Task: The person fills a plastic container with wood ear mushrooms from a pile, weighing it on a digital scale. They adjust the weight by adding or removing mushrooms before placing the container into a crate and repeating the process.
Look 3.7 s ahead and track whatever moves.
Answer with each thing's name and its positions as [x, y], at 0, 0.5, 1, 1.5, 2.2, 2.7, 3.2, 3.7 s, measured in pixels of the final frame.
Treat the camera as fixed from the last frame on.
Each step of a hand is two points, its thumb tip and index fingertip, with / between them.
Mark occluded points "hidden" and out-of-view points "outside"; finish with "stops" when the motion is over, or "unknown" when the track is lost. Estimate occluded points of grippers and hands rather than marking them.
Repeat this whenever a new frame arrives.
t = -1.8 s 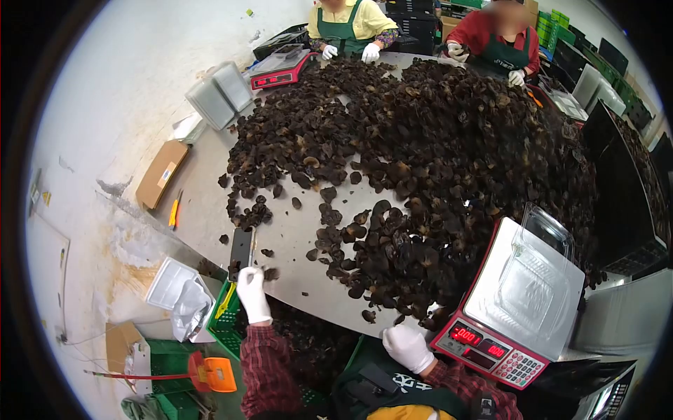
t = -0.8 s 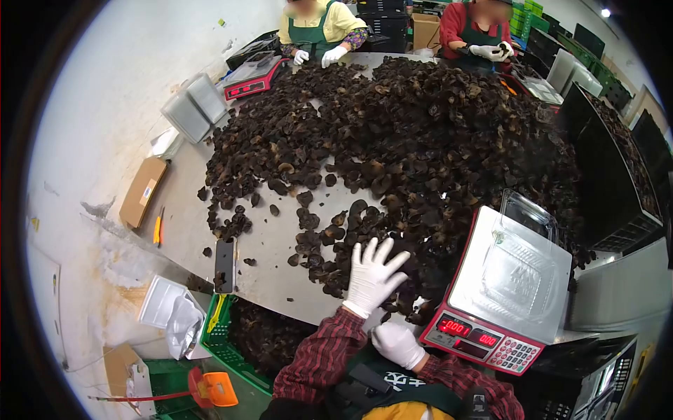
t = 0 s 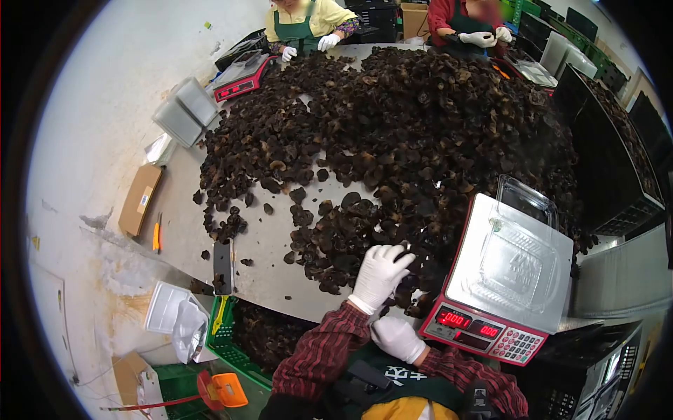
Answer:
single wood ear mushroom: hidden hidden hidden hidden hidden [395, 259] [257, 306] hidden
left hand: [407, 273]/[410, 255] [397, 279]/[399, 249] [349, 243]/[342, 224] [345, 271]/[346, 259] [411, 258]/[410, 253] [385, 254]/[390, 249] [263, 300]/[261, 297] [423, 276]/[418, 268]

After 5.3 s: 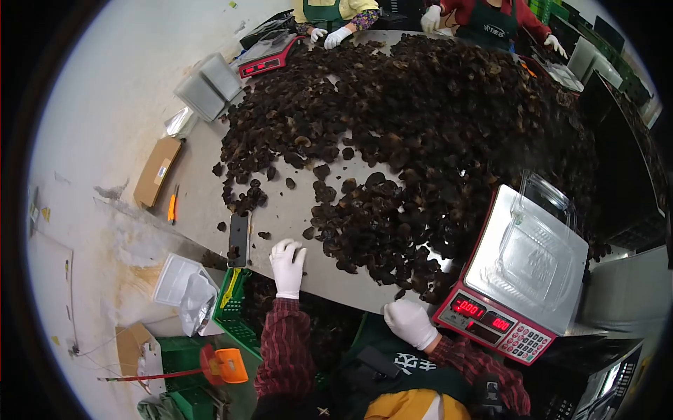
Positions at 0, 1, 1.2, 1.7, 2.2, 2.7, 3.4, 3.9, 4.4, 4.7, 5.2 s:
clear plastic clamshell container: [534, 239] [534, 239] [534, 239] [534, 239] [534, 239] [523, 240] [513, 243] stops
handful of wood ear mushrooms: hidden hidden hidden [365, 233] [377, 211] [510, 242] [507, 265] [507, 265] [507, 265] hidden hidden
handful of wood ear mushrooms: hidden hidden hidden hidden hidden hidden [378, 212] [494, 239] [511, 259] stops
handful of wood ear mushrooms: hidden hidden hidden hidden hidden hidden hidden hidden [333, 237] [335, 230] [443, 233]
left hand: [303, 252]/[296, 242] [314, 287]/[307, 279] [302, 272]/[292, 245] [382, 242]/[378, 235] [388, 203]/[386, 202] [523, 289]/[527, 278] [391, 222]/[390, 214] [509, 235]/[519, 227] [490, 250]/[499, 223] [355, 257]/[351, 234] [429, 238]/[433, 227]
right hand: [386, 312]/[393, 314] [387, 310]/[394, 313] [386, 311]/[392, 314] [386, 311]/[392, 314] [580, 268]/[591, 262] [547, 270]/[543, 266] [556, 273]/[563, 265] [549, 272]/[553, 264] [564, 273]/[565, 264] [572, 277]/[571, 270] [562, 281]/[562, 274]

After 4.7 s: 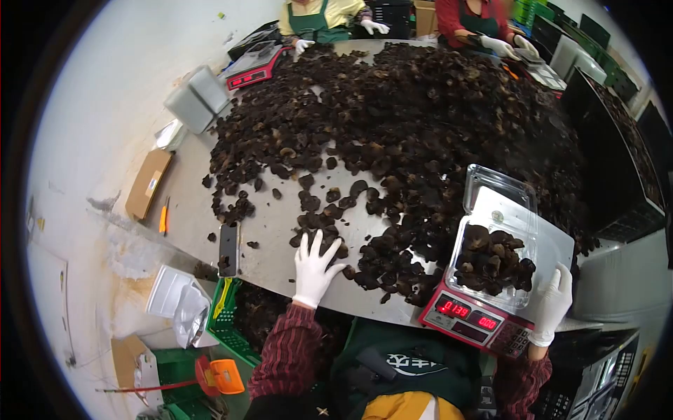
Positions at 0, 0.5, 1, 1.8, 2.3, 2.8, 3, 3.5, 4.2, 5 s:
handful of wood ear mushrooms: [319, 237] [417, 234] [533, 261] hidden hidden hidden hidden hidden hidden hidden
left hand: [341, 263]/[336, 241] [408, 241]/[411, 230] [498, 266]/[519, 239] [472, 258]/[482, 236] [393, 247]/[397, 238] [416, 276]/[417, 267] [415, 244]/[416, 236] [469, 196]/[481, 175] [443, 225]/[456, 227] [380, 249]/[385, 240]
right hand: [557, 272]/[555, 266] [548, 277]/[547, 270] [546, 285]/[548, 276] [548, 281]/[553, 269] [556, 284]/[558, 274] [551, 286]/[551, 275] [549, 287]/[550, 277] [532, 288]/[537, 279] [501, 274]/[508, 273] [553, 290]/[552, 283]

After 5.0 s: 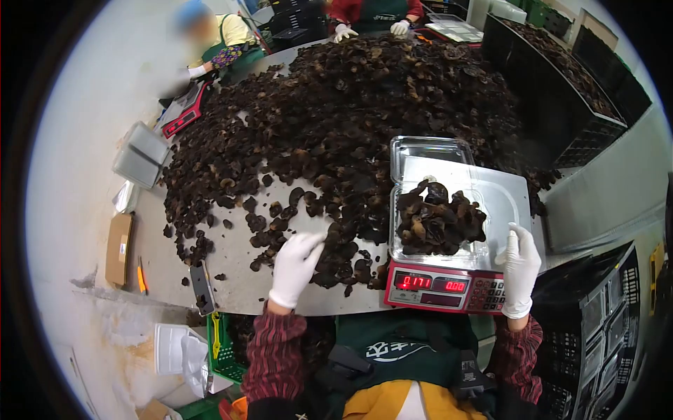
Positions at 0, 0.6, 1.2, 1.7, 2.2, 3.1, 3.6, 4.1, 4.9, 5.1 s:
clear plastic clamshell container: [437, 205] [446, 218] [440, 225] [635, 352] [594, 397] hidden hidden hidden hidden hidden
clear plastic clamshell container: hidden hidden hidden hidden hidden hidden hidden [523, 138] [474, 196] [474, 196]
handful of wood ear mushrooms: [440, 220] [440, 220] [440, 223] [634, 353] [593, 398] hidden hidden hidden hidden hidden
left hand: [320, 247]/[322, 236] [393, 213]/[393, 207] [396, 259]/[390, 232] [393, 248]/[390, 228] [365, 248]/[364, 232] unknown
right hand: [511, 235]/[509, 228] [505, 236]/[484, 245] [485, 252]/[479, 233] unknown

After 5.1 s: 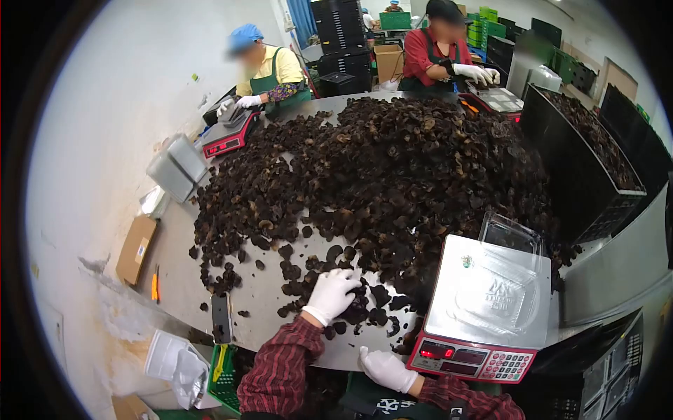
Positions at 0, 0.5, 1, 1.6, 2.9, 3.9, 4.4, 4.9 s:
left hand: [355, 289]/[360, 280] [377, 237]/[375, 221] [368, 249]/[375, 228] [369, 224]/[378, 218] [331, 278]/[328, 271] [336, 273]/[335, 268] [287, 336]/[283, 314] [406, 329]/[411, 308]

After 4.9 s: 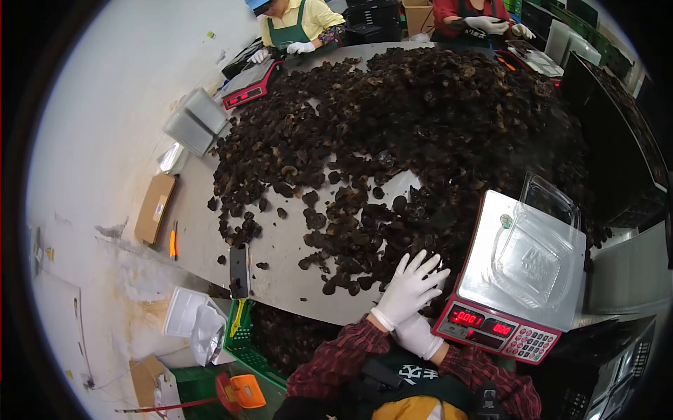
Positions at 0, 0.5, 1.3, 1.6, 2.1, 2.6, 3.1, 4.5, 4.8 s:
handful of wood ear mushrooms: hidden hidden hidden hidden hidden hidden [400, 242] [512, 266] [512, 266]
left hand: [436, 290]/[443, 267] [377, 245]/[373, 244] [303, 291]/[293, 291] [342, 233]/[336, 218] [385, 219]/[395, 208] [383, 233]/[388, 227] [408, 257]/[411, 245] [324, 342]/[325, 336] [353, 295]/[349, 285]
right hand: [386, 325]/[386, 313] [390, 321]/[389, 309] [389, 321]/[388, 308] [390, 322]/[389, 307] [389, 322]/[387, 308] [389, 322]/[388, 307] [432, 322]/[435, 312] [568, 277]/[567, 267] [569, 284]/[568, 273]

